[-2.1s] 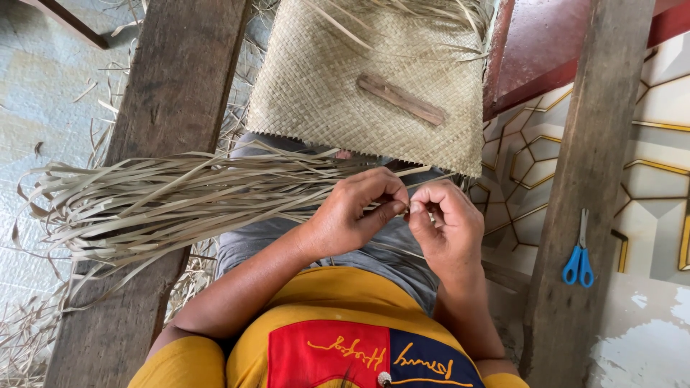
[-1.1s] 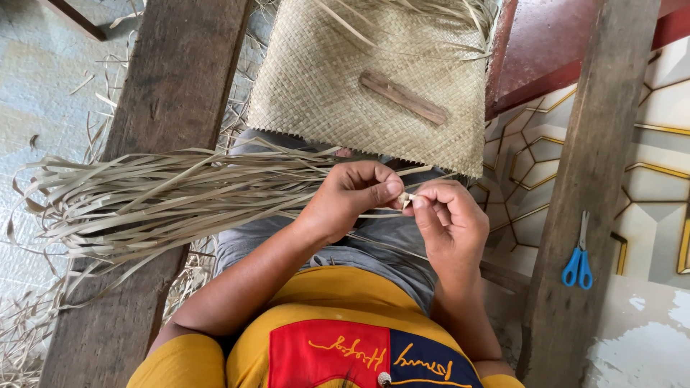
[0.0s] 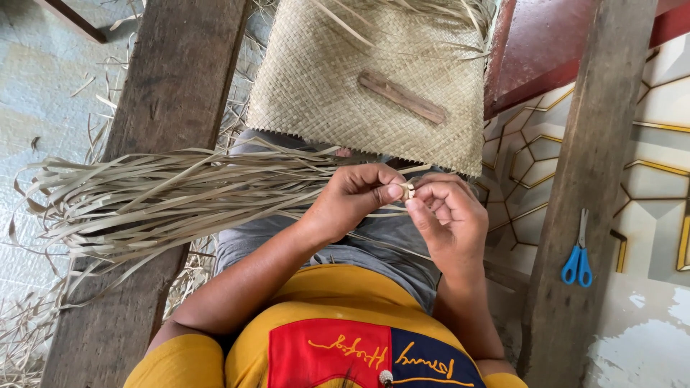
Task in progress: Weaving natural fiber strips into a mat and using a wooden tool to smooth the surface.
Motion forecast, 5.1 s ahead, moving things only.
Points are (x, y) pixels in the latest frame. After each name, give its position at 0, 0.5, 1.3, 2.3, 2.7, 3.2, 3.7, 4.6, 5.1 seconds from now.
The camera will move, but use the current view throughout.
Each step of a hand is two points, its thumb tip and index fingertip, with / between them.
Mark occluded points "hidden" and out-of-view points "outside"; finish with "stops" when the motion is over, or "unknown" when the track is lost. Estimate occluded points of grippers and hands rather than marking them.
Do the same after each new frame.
left hand: (403, 189)/(404, 195) (403, 191)/(403, 198) (400, 189)/(396, 190) (403, 198)/(399, 200) (404, 198)/(399, 200) (403, 196)/(398, 198) (409, 203)/(403, 207) stops
right hand: (413, 195)/(418, 197) (420, 196)/(418, 204) (409, 199)/(412, 196) (415, 198)/(420, 199) (417, 197)/(420, 198) (415, 200)/(417, 200) (418, 201)/(420, 205) (411, 198)/(426, 185) (420, 203)/(434, 193)

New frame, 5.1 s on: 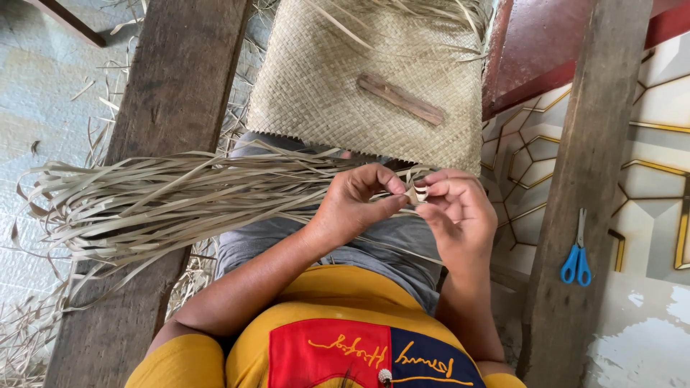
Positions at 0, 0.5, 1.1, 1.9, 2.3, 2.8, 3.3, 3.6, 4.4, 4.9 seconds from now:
dried split palm leaf strip: (415, 194) (412, 199) (430, 194) (427, 195) (405, 174) (400, 164) (397, 166) (400, 158) (405, 153) (391, 159)
left hand: (406, 202)/(403, 193) (403, 199)/(400, 190) (406, 192)/(412, 180) (407, 169)/(405, 195) (391, 157)/(402, 176) (397, 165)/(400, 166) (404, 160)/(400, 166) (386, 150)/(388, 155) (400, 185)/(397, 187) (386, 138)/(394, 147)
right hand: (420, 204)/(434, 194) (423, 196)/(421, 204) (449, 172)/(442, 189) (478, 184)/(443, 183) (414, 178)/(408, 198) (395, 180)/(404, 200) (392, 184)/(391, 201) (403, 175)/(396, 193) (404, 163)/(400, 187) (390, 176)/(387, 192)

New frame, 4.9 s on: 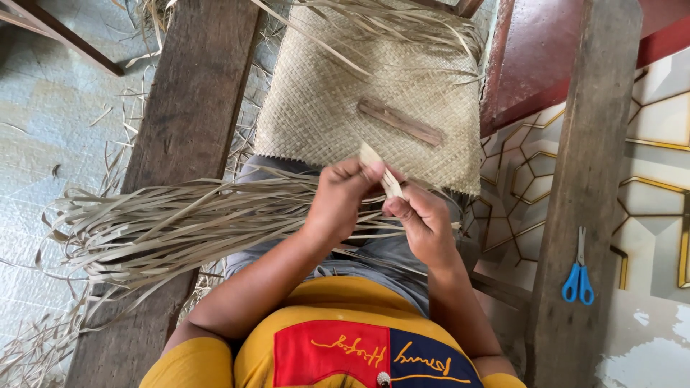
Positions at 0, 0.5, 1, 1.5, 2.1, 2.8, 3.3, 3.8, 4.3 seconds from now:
dried split palm leaf strip: (389, 182) (397, 179) (391, 174) (367, 170) (358, 167) (349, 155) (379, 185) (377, 192) (390, 189)
left hand: (384, 163)/(392, 171) (407, 186)/(401, 190) (402, 176)/(405, 181) (350, 126)/(359, 137) (314, 95)/(326, 107) (266, 72)/(281, 84) (316, 96)/(328, 108) (341, 110)/(354, 121) (366, 133)/(371, 141)
right hand: (389, 198)/(386, 213) (394, 184)/(394, 208) (384, 198)/(387, 215) (379, 211)/(379, 232) (387, 224)/(385, 241) (421, 220)/(426, 235) (470, 183)/(480, 177) (367, 201)/(397, 187) (416, 178)/(415, 175)

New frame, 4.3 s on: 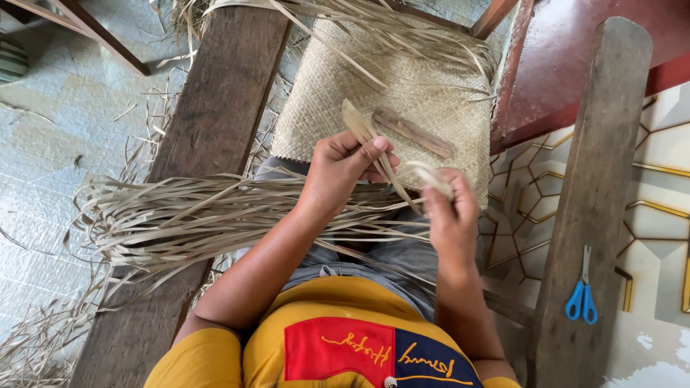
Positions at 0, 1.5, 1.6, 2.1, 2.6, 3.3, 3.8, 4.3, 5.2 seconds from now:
dried split palm leaf strip: (404, 194) (419, 183) (419, 186) (433, 199) (427, 185) (410, 188) (418, 207) (412, 201) (406, 212)
left hand: (387, 139)/(390, 147) (407, 178)/(408, 194) (405, 177)/(408, 192) (425, 216)/(423, 225) (411, 184)/(416, 199) (392, 184)/(399, 189) (412, 239)/(399, 229) (392, 196)/(396, 172) (402, 160)/(399, 160)
right hand: (430, 186)/(429, 183) (418, 186)/(428, 171) (415, 190)/(425, 173) (426, 173)/(435, 167) (413, 184)/(415, 179) (412, 189)/(411, 175) (423, 172)/(414, 188) (407, 175)/(410, 178) (392, 184)/(398, 190)

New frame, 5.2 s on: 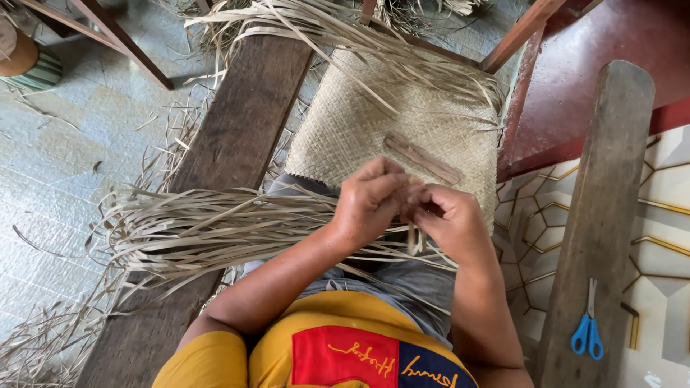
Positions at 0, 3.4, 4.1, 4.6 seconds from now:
dried split palm leaf strip: (414, 232) (472, 8) (402, 37) (400, 39)
left hand: (413, 182)/(409, 182) outside (240, 4)/(253, 5) (232, 7)/(234, 1)
right hand: (402, 205)/(407, 210) (544, 59)/(547, 61) (525, 73)/(532, 60) (361, 74)/(371, 66)

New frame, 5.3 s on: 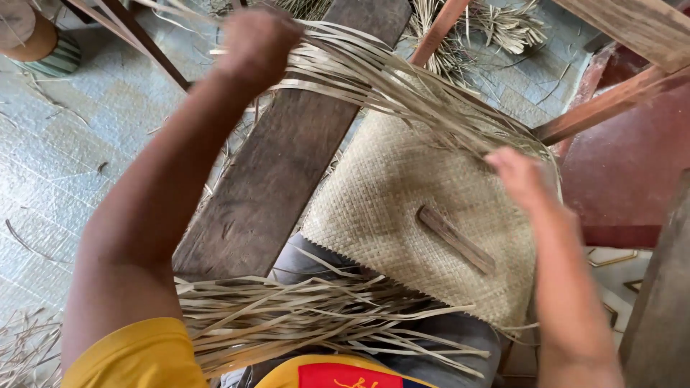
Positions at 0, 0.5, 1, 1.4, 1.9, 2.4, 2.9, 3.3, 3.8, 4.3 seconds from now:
dried split palm leaf strip: (420, 99) (515, 109) (505, 108) (503, 107) (456, 112) hidden hidden hidden hidden hidden
left hand: (272, 44)/(287, 51) (231, 12)/(242, 15) (254, 32)/(261, 24) (263, 41)/(275, 32) (150, 23)/(162, 21) (364, 135)/(397, 37) (373, 198)/(405, 123) (277, 338)/(291, 294) outside/(345, 383) (286, 327)/(340, 283)

